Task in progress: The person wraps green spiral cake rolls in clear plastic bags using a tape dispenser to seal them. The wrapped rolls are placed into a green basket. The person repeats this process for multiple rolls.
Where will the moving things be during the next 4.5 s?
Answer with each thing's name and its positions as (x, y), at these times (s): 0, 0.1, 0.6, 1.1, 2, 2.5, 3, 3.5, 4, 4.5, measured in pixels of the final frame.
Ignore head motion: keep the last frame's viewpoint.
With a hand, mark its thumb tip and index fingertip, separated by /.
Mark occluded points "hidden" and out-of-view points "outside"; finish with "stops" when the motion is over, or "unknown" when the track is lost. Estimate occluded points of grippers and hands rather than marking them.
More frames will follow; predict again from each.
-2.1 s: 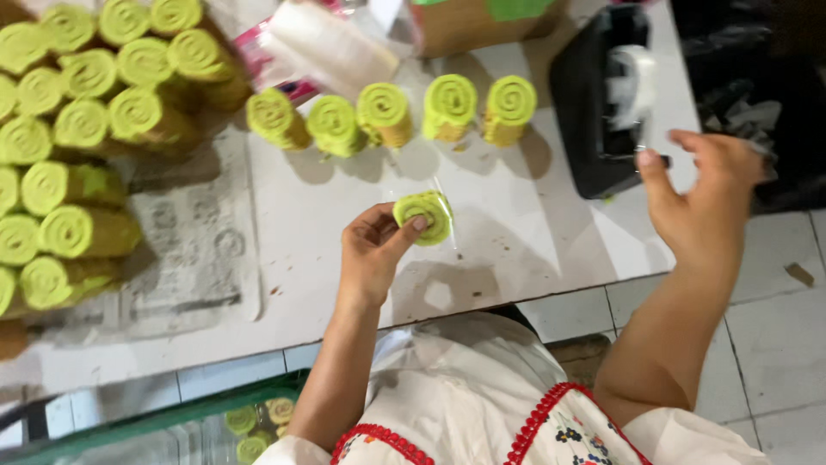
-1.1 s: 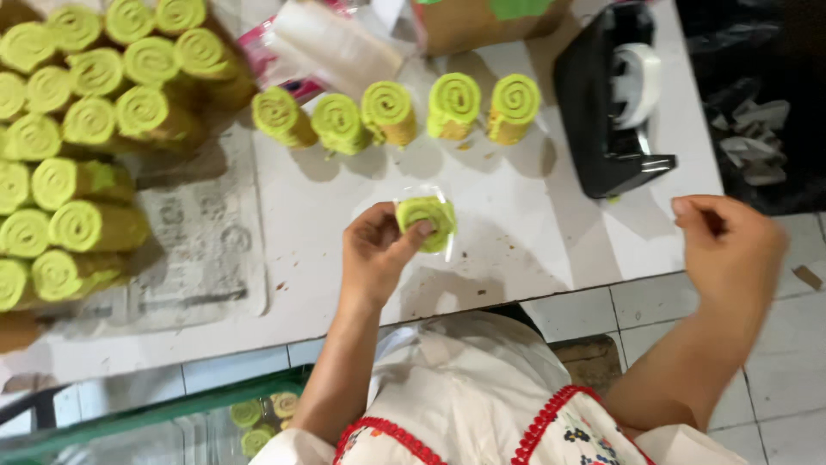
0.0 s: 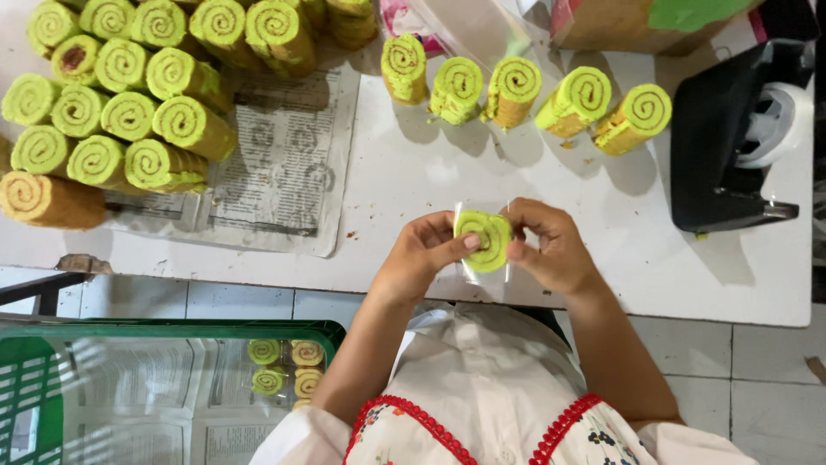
green spiral cake slice in clear plastic: (483, 240) (471, 235) (427, 188) stops
green spiral cake slice: (460, 80) (460, 80) (460, 80) (460, 80) (460, 80) (462, 88) (435, 193) (438, 221) (439, 222) (431, 224)
small clear plastic bag: hidden hidden hidden (468, 10) (445, 211) (360, 238) (384, 223) (413, 234) (438, 227) (431, 217)
left hand: (481, 240)/(478, 231) (477, 246)/(467, 226) (354, 198)/(343, 180) (375, 186)/(380, 171) (408, 229)/(424, 197) (375, 233)/(366, 185) (398, 246)/(397, 182) (368, 213)/(424, 200) (416, 226)/(435, 200) (422, 236)/(425, 198)
right hand: (505, 253)/(501, 243) (479, 235)/(492, 242) (464, 120)/(482, 114) (515, 46)/(480, 30) (471, 188)/(438, 214) (477, 114)/(442, 61) (464, 214)/(409, 193) (475, 222)/(418, 231) (477, 230)/(415, 175) (473, 214)/(477, 178)

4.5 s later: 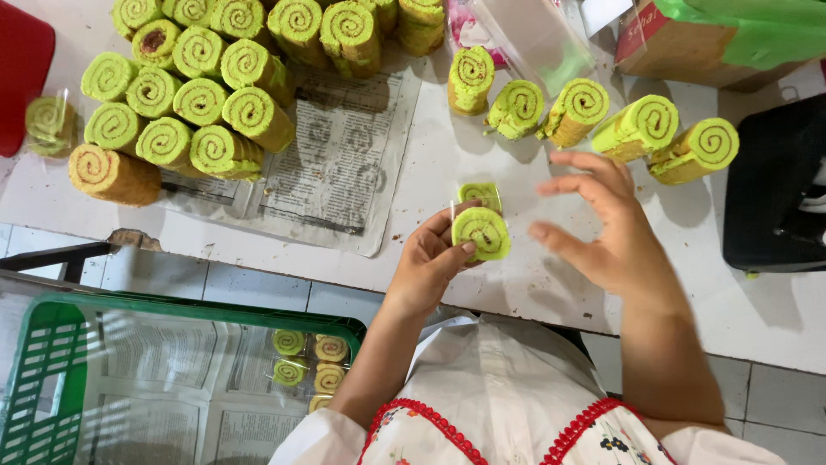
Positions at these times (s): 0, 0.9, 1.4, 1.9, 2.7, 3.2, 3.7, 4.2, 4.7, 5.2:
green spiral cake slice: (480, 234) (475, 234) (484, 232) (487, 242) (488, 230) (493, 249) (488, 220) (492, 242) (494, 238) (521, 227)
small clear plastic bag: (480, 227) (484, 230) (484, 232) (487, 240) (490, 230) (493, 249) (488, 220) (492, 242) (494, 234) (523, 228)
left hand: (471, 245)/(475, 208) (474, 233)/(468, 200) (494, 243)/(467, 197) (487, 242)/(474, 197) (494, 236)/(473, 190) (485, 253)/(470, 194) (490, 233)/(478, 216) (494, 251)/(487, 232) (498, 243)/(486, 229) (514, 228)/(506, 218)
right hand: (533, 230)/(538, 194) (521, 244)/(524, 252) (488, 281)/(496, 249) (511, 246)/(510, 209) (496, 242)/(506, 220) (501, 262)/(497, 198) (485, 235)/(499, 215) (511, 234)/(513, 223) (512, 229)/(514, 219) (790, 241)/(789, 232)

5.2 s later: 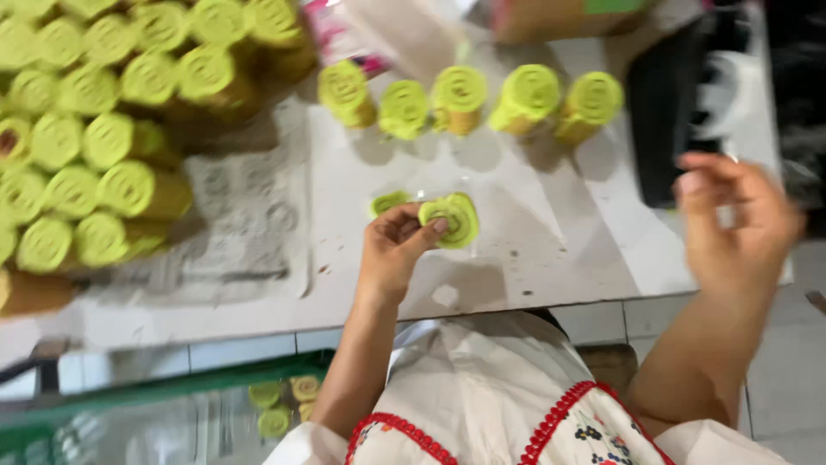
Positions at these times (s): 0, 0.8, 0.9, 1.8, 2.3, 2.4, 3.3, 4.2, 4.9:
green spiral cake slice: (449, 221) (518, 215) (517, 212) (443, 219) (396, 238) (402, 239) (373, 206) stops
small clear plastic bag: (450, 221) (524, 215) (523, 212) (444, 220) (396, 246) (398, 243) (367, 206) stops
small clear plastic bag: hidden hidden hidden hidden hidden hidden hidden (425, 65) (418, 244)
left hand: (442, 224)/(432, 216) (507, 215)/(500, 207) (506, 212)/(500, 205) (444, 219)/(428, 209) (410, 230)/(394, 218) (412, 232)/(398, 220) (338, 225)/(331, 204) (314, 202)/(356, 187) (395, 248)/(414, 221)
right hand: (694, 171)/(693, 161) (736, 169)/(730, 179) (712, 192)/(710, 196) (515, 222)/(513, 132) (420, 229)/(386, 153) (422, 227)/(402, 146) (458, 34)/(444, 12) (450, 79)/(397, 78) (438, 211)/(413, 220)

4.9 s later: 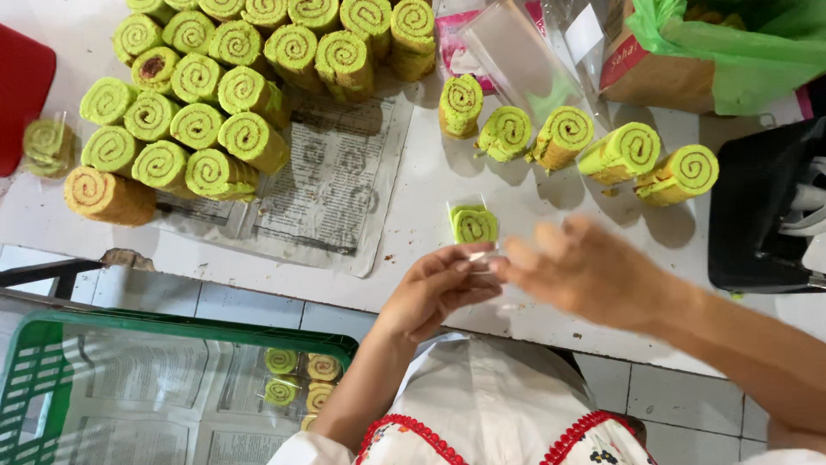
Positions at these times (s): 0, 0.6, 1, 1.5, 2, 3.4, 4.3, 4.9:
green spiral cake slice: (507, 130) (502, 137) (514, 126) (484, 242) (481, 252) (471, 252) (494, 268) (482, 261)
small clear plastic bag: (493, 271) (411, 256) (413, 253) (449, 253) (474, 256) (473, 246) (495, 265) (485, 261)
left hand: (465, 268)/(487, 247) (407, 246)/(411, 220) (421, 241)/(431, 213) (386, 218)/(472, 217) (453, 261)/(480, 222) (482, 256)/(453, 210) (486, 283)/(459, 211) (491, 268)/(480, 245)
right hand: (530, 246)/(502, 249) (504, 162)/(505, 122) (523, 156)/(494, 115) (496, 265)/(458, 239) (487, 283)/(470, 210) (489, 265)/(495, 284) (507, 268)/(495, 244) (505, 257)/(502, 237)

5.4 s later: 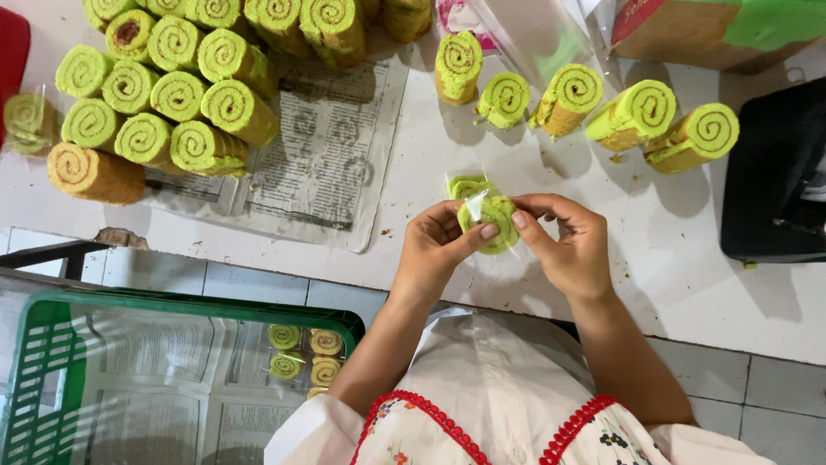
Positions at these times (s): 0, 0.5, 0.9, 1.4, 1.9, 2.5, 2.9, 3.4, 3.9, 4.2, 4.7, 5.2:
green spiral cake slice: (489, 222) (536, 216) (586, 223) (579, 221) (570, 226) (544, 228) (512, 232) (478, 188) (461, 180) stops
small clear plastic bag: (490, 220) (543, 218) (596, 226) (591, 221) (579, 226) (551, 236) (517, 237) (474, 190) (458, 177) stops
small clear plastic bag: hidden hidden hidden hidden hidden hidden hidden hidden hidden hidden (517, 13) (512, 133)
left hand: (500, 230)/(487, 210) (530, 219)/(520, 204) (566, 228)/(560, 210) (557, 225)/(550, 207) (555, 232)/(545, 211) (536, 232)/(529, 209) (522, 240)/(513, 213) (450, 196)/(420, 162) (443, 200)/(432, 177) (420, 187)/(415, 164) (404, 168)/(403, 147) (386, 174)/(432, 153)
right hand: (507, 216)/(509, 203) (760, 212)/(772, 197) (809, 234)/(796, 226) (821, 247)/(817, 252) outside (561, 242)/(574, 168) (535, 235)/(530, 223) (509, 181)/(512, 193) (531, 165)/(545, 169) (572, 39)/outside (568, 41)/(572, 36) (547, 105)/(513, 96)

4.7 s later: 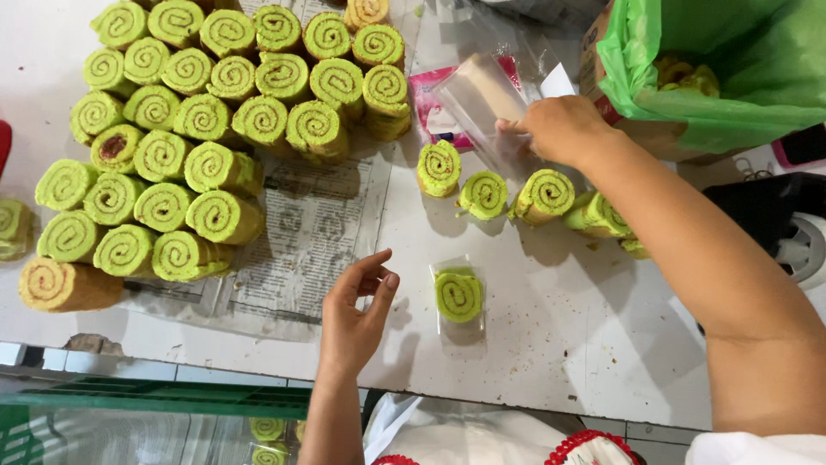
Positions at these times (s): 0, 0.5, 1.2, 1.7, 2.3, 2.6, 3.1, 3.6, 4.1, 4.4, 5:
green spiral cake slice: (484, 194) (484, 194) (484, 194) (477, 192) (475, 287) (447, 319) (454, 329) (449, 330) (450, 334) (445, 324) (458, 330)
small clear plastic bag: (490, 114) (495, 257) (385, 326) (368, 323) (383, 327) (420, 328) (446, 330) (469, 300) (454, 316) (448, 316) (458, 326)
left hand: (391, 278)/(388, 254) (374, 302)/(418, 265) (380, 315)/(401, 281) (357, 311)/(370, 274) (381, 317)/(402, 282) (397, 313)/(431, 290) (426, 345)/(444, 306) (446, 338)/(440, 299) (446, 347)/(436, 305) (447, 333)/(431, 291) (468, 345)/(445, 292)
right hand: (539, 139)/(542, 134) (526, 230)/(494, 225) (518, 228)/(494, 182) (489, 219)/(482, 171) (491, 304)/(447, 273) (469, 335)/(426, 319) (473, 345)/(427, 314) (469, 367)/(451, 301) (520, 307)/(521, 325) (520, 310)/(528, 335) (466, 347)/(472, 357)

